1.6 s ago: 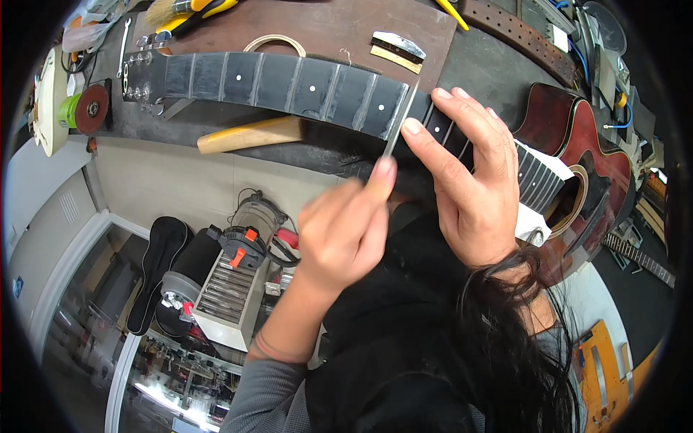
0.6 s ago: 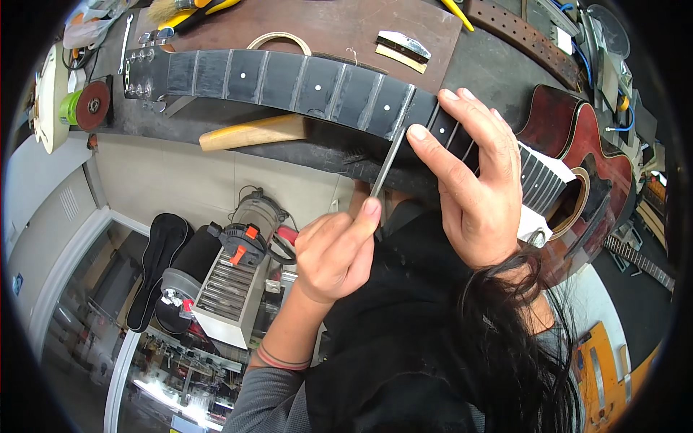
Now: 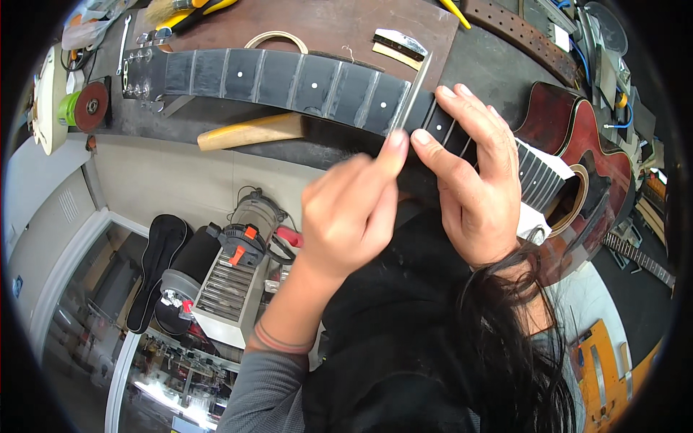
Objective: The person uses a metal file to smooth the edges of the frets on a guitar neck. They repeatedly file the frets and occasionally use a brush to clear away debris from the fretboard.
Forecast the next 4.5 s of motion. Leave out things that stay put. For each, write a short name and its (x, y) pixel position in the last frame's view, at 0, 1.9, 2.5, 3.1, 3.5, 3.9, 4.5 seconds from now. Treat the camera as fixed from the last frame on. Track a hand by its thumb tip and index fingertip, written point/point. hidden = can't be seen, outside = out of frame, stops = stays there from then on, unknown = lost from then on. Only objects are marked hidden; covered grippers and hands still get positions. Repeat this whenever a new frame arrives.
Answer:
thin metal fret file: (413, 95) (389, 153) (418, 79) (383, 158) (384, 152) (389, 140) (392, 133)
left hand: (376, 177)/(398, 143) (363, 209)/(376, 184) (383, 168)/(404, 128) (361, 208)/(375, 187) (360, 207)/(375, 185) (364, 200)/(380, 173) (368, 194)/(386, 158)
right hand: (432, 167)/(417, 139) (435, 163)/(419, 137) (432, 166)/(417, 138) (430, 168)/(413, 139) (432, 167)/(413, 130) (438, 163)/(418, 120) (435, 164)/(419, 118)

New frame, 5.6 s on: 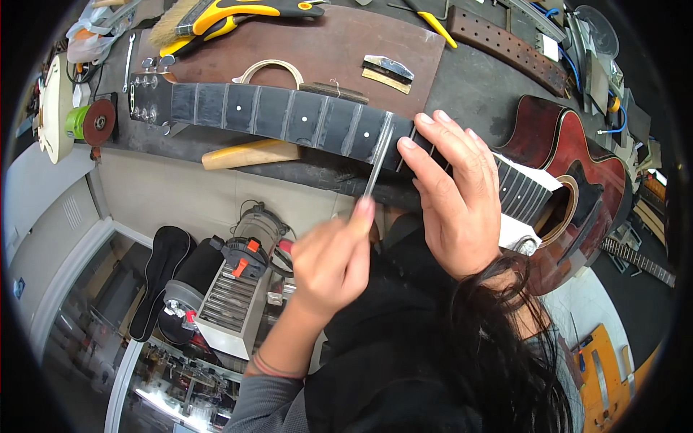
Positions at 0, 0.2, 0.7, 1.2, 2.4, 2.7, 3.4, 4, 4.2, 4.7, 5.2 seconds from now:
thin metal fret file: (378, 166) (391, 119) (386, 143) (372, 175) (391, 124) (359, 201) (355, 115) (398, 134) (398, 131) (379, 180) (401, 120)
left hand: (356, 213)/(368, 195) (361, 194)/(373, 175) (360, 203)/(377, 176) (354, 217)/(367, 192) (360, 202)/(374, 180) (343, 243)/(353, 232) (338, 189)/(303, 138) (370, 199)/(369, 177) (372, 193)/(377, 174) (362, 221)/(371, 207) (370, 201)/(383, 175)

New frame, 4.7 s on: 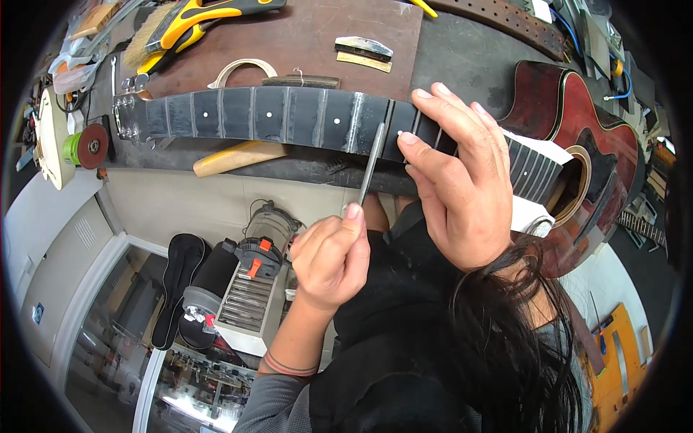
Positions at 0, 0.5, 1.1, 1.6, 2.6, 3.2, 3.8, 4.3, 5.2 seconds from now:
thin metal fret file: (370, 167) (384, 99) (373, 162) (367, 187) (368, 190) (361, 201) (374, 166) (375, 150) (385, 124)
left hand: (357, 212)/(362, 196) (362, 190)/(368, 161) (358, 210)/(363, 190) (353, 230)/(354, 225) (356, 232)/(357, 224) (350, 241)/(351, 231) (358, 221)/(364, 199) (357, 218)/(363, 190) (365, 204)/(372, 169)

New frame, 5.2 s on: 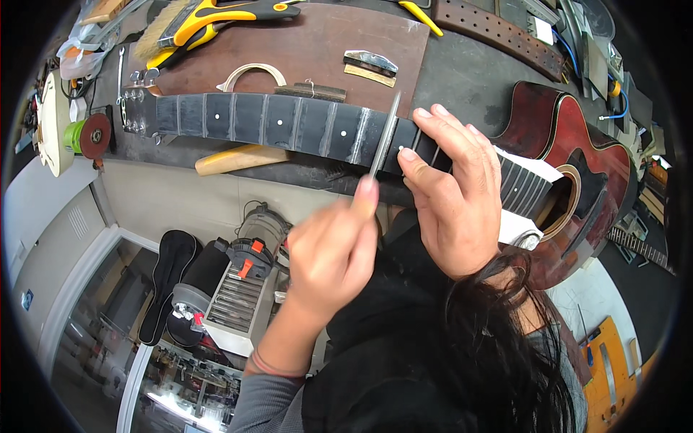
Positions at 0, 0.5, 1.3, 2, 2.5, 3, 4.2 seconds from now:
thin metal fret file: (384, 139) (366, 187) (382, 152) (361, 217) (305, 176) (398, 145) (393, 149)
left hand: (361, 213)/(370, 181) (349, 239)/(355, 217) (359, 218)/(368, 187) (343, 255)/(347, 246) (312, 236)/(290, 219) (378, 207)/(374, 192) (374, 213)/(376, 191)
right hand: (415, 177)/(408, 160) (412, 179)/(404, 162) (416, 180)/(406, 157) (420, 174)/(410, 155) (439, 190)/(408, 169) (438, 186)/(411, 156) (442, 186)/(402, 152)

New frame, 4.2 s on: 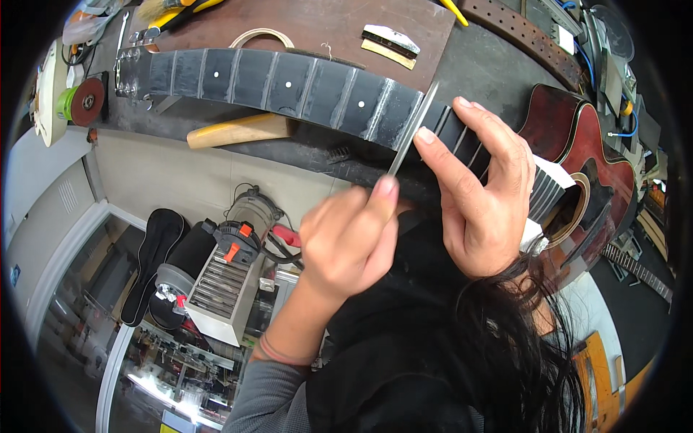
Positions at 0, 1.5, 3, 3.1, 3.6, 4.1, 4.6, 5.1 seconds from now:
thin metal fret file: (412, 132) (424, 104) (387, 193) (388, 186) (382, 199) (425, 105) (387, 179) (416, 107)
left hand: (381, 201)/(390, 175) (392, 181)/(406, 149) (365, 238)/(372, 233) (366, 229)/(375, 222) (362, 240)/(369, 232) (389, 185)/(404, 162) (369, 226)/(380, 205) (386, 196)/(397, 172)
right hand: (458, 179)/(424, 135) (456, 177)/(422, 136) (448, 175)/(422, 136) (448, 176)/(424, 136) (450, 178)/(423, 135) (446, 175)/(423, 133) (441, 179)/(421, 137) (440, 180)/(419, 136)

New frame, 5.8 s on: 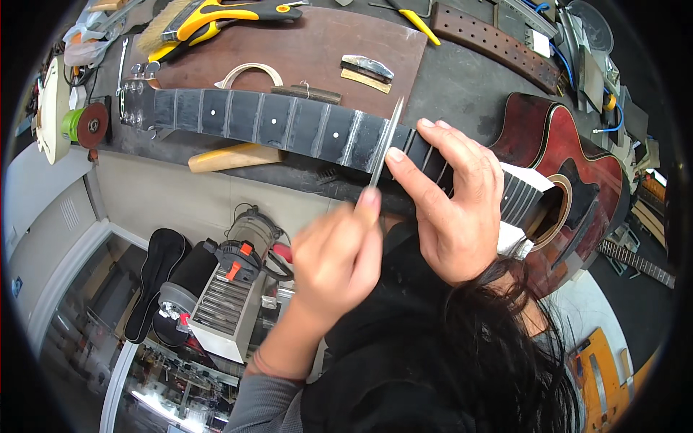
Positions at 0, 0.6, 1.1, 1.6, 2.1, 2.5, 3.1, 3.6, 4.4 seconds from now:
thin metal fret file: (387, 146) (371, 190) (380, 164) (402, 126) (372, 197) (370, 196) (306, 197) (391, 159) (396, 151)
left hand: (366, 216)/(375, 193) (355, 227)/(364, 223) (363, 226)/(370, 208) (373, 209)/(381, 182) (357, 237)/(364, 222) (357, 236)/(362, 225) (314, 263)/(299, 234) (363, 222)/(356, 196) (371, 216)/(380, 194)
right hand: (429, 194)/(395, 155) (431, 193)/(397, 153) (415, 193)/(393, 155) (417, 191)/(395, 154) (419, 192)/(397, 154) (418, 191)/(396, 153) (432, 193)/(408, 165) (441, 194)/(417, 166) (433, 198)/(408, 166)

